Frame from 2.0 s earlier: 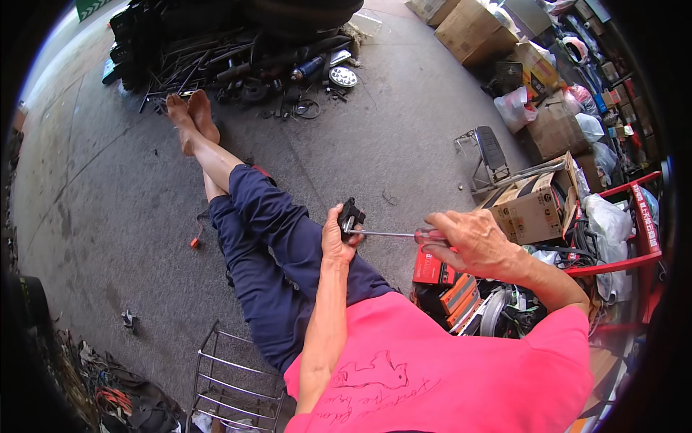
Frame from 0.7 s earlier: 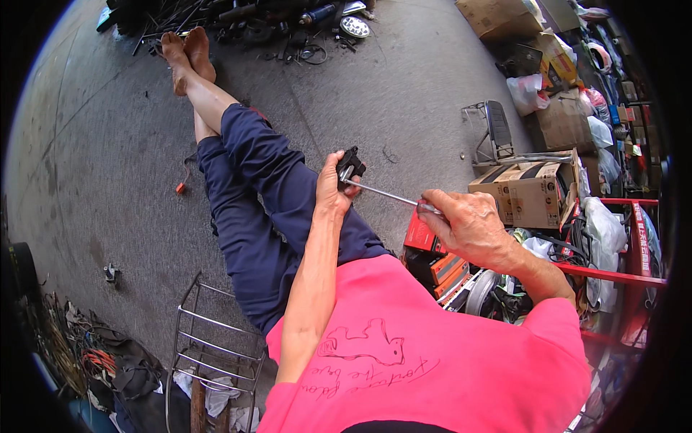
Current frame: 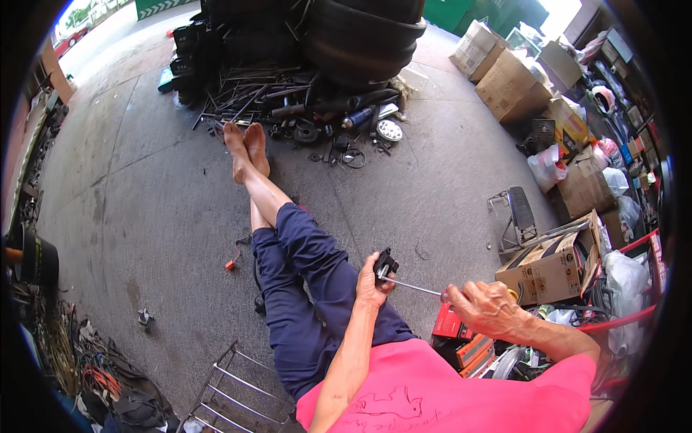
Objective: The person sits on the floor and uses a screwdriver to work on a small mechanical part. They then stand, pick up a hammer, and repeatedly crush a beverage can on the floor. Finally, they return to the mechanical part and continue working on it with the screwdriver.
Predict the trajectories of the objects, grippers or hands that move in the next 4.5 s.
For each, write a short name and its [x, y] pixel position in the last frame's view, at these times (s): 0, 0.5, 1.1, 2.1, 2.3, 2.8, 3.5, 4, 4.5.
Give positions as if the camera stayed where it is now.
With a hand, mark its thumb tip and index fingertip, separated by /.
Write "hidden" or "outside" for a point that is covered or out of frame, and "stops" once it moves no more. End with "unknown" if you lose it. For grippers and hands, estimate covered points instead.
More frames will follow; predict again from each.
red-handled screwdriver: [430, 291] [433, 292] [435, 288] [266, 326] [268, 332] [268, 315] [272, 306] [274, 305] [278, 281]
small black part with metal plate: [384, 267] [387, 270] [387, 269] [192, 361] [199, 358] [200, 347] [260, 334] [217, 329] [194, 318]
left hand: [374, 252]/[384, 258] [377, 255]/[386, 263] [378, 254]/[386, 261] [184, 370]/[186, 357] [197, 368]/[195, 352] [189, 360]/[201, 338] [254, 330]/[260, 327] [217, 332]/[226, 321] [262, 356]/[272, 357]
right hand: [455, 305]/[457, 291] [450, 305]/[455, 290] [450, 301]/[462, 289] [288, 322]/[293, 332] [285, 329]/[291, 338] [289, 311]/[295, 325] [293, 300]/[297, 320] [294, 299]/[299, 319] [303, 288]/[297, 301]

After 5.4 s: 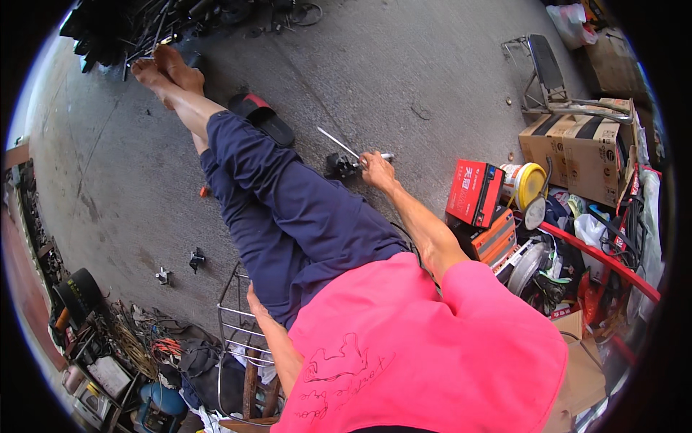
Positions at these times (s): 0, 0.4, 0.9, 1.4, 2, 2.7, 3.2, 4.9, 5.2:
red-handled screwdriver: [350, 152] [365, 161] [401, 122] [395, 136] [384, 162] [407, 176] [404, 182] [329, 188] [327, 178]
brake lever with black mount: [348, 165] [362, 157] [386, 144] [383, 157] [341, 163] [349, 158] [352, 168] [189, 245] [243, 247]
left hand: [253, 283]/[264, 277] [255, 274]/[261, 267] [216, 243]/[218, 237] [330, 137]/[361, 134] [306, 138]/[338, 131] [325, 137]/[335, 133] [341, 136]/[345, 138] [161, 262]/[177, 230] [216, 235]/[232, 235]
right hand: [365, 171]/[361, 162] [375, 184]/[380, 182] [394, 149]/[398, 148] [398, 187]/[398, 176] [389, 190]/[398, 183] [413, 204]/[422, 202] [405, 205]/[409, 207] [342, 217]/[351, 213] [344, 198]/[347, 201]

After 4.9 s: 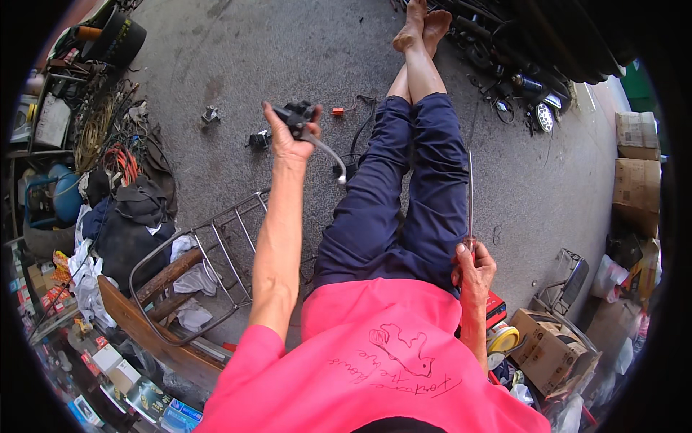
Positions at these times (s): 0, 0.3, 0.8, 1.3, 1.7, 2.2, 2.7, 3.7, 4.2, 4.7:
red-handled screwdriver: [470, 222] [464, 212] [465, 205] [472, 204] [468, 202] [466, 200] [468, 201] [461, 207] [467, 197] [487, 215]
brake lever with black mount: [303, 127] [311, 178] [295, 172] [287, 169] stops
black switch housing with cable and orange plug: [346, 170] [346, 170] [346, 170] [350, 175] [316, 149] [296, 136] [196, 150] [241, 160] stops
left hand: [262, 104]/[302, 105] [303, 146]/[309, 161] [308, 166]/[284, 162] [358, 184]/[354, 167] [315, 147]/[311, 143] [275, 141]/[298, 128] [186, 156]/[192, 150] [307, 177]/[290, 155] [273, 167]/[269, 157] [302, 226]/[302, 224]
right hand: [460, 245]/[459, 248] [466, 236]/[457, 238] [469, 231]/[458, 235] [474, 233]/[462, 238] [471, 226]/[460, 231] [468, 223]/[457, 228] [470, 219]/[459, 225] [470, 220]/[459, 228] [459, 220]/[448, 225] [465, 228]/[460, 236]

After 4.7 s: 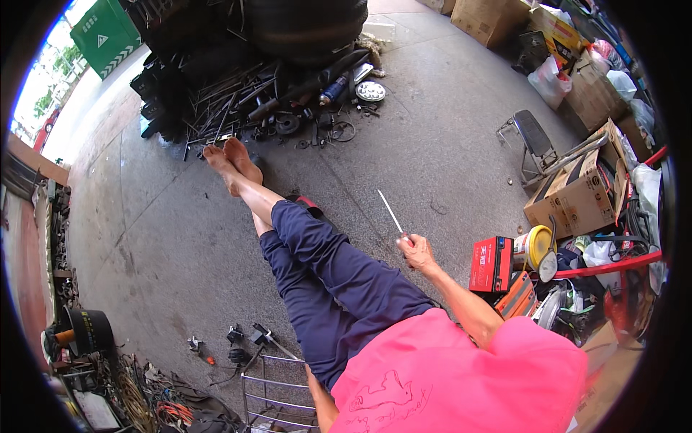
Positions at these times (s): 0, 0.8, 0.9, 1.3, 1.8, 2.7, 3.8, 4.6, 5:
red-handled screwdriver: [397, 224] hidden hidden hidden hidden hidden [355, 311] [414, 191] [367, 167]
left hand: [316, 355]/[316, 354] [246, 158]/[226, 148] [241, 152]/[222, 141] [305, 301]/[287, 293] [317, 342]/[308, 339] [310, 352]/[308, 351] [283, 194]/[287, 197] [277, 179]/[282, 184] [247, 207]/[251, 211]
right hand: [400, 246]/[406, 251] [422, 298]/[426, 297] [418, 299]/[422, 298] [430, 304]/[433, 302] [416, 300]/[419, 297] [365, 277]/[368, 266] [348, 277]/[356, 269] [419, 217]/[434, 228] [339, 99]/[358, 106]

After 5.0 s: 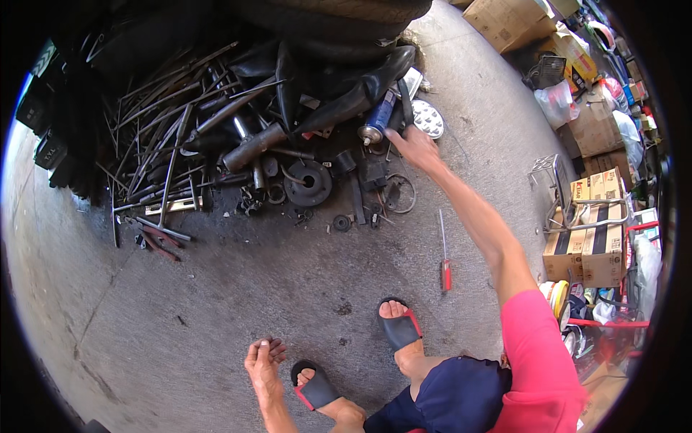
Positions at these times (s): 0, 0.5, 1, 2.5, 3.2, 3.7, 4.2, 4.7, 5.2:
blue spray can: [378, 117] [385, 127] [286, 307] [275, 305] [169, 318] [148, 339] [135, 322] [130, 300] [129, 304]
steel claw hammer: hidden hidden hidden [240, 135] [350, 272] [331, 295] [338, 332] [341, 334] [339, 328]
black-handled screwdriver: hidden hidden hidden [152, 175] [195, 369] [195, 369] [195, 369] [195, 369] [220, 346]
left hand: [264, 342]/[268, 340] [304, 335]/[310, 333] [295, 315]/[268, 307] [297, 320]/[262, 305] [188, 321]/[151, 310] [270, 310]/[258, 309] [153, 337]/[125, 320] [140, 306]/[124, 284] [237, 333]/[224, 331]
right hand: [387, 136]/[408, 145] [389, 130]/[381, 146] [321, 341]/[318, 330] [224, 138]/[231, 132] [351, 278]/[355, 283] [358, 324]/[364, 317] [374, 356]/[372, 351] [375, 359]/[379, 360] [370, 353]/[376, 347]

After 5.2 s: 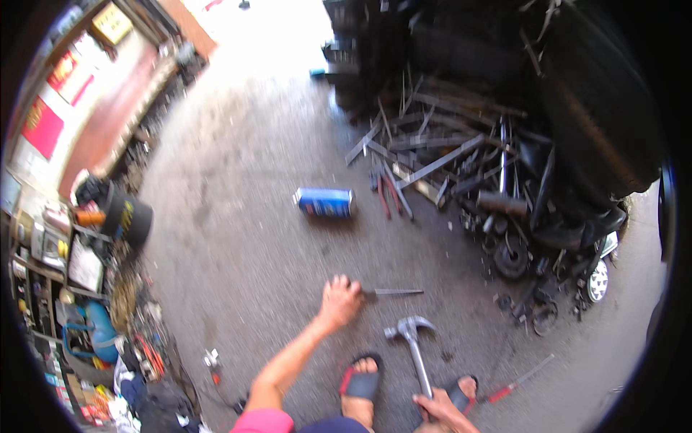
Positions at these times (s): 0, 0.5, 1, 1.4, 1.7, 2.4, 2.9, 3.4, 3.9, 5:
blue spray can: [324, 202] [324, 202] [324, 202] [314, 207] stops
steel claw hammer: [418, 366] [412, 365] [410, 364] [409, 366] [410, 364] [383, 317] [318, 246] [341, 312] [379, 330] [412, 328]
black-handled screwdriver: [371, 292] [416, 249] [430, 230] stops
left hand: [359, 300]/[353, 290] [409, 262]/[397, 259] [368, 217]/[349, 189] [331, 225]/[333, 205] [332, 223]/[327, 204] [415, 321]/[422, 328] [351, 252]/[352, 260] [362, 310]/[365, 315] [336, 301]/[329, 313] [339, 275]/[345, 250]
right hand: [414, 400]/[419, 402] [410, 394]/[414, 395] [407, 396]/[411, 396] [406, 400]/[411, 402] [405, 399]/[408, 395] [402, 353]/[405, 348] [340, 285]/[346, 277] [355, 337]/[366, 336] [394, 352]/[401, 348] [498, 210]/[496, 196]

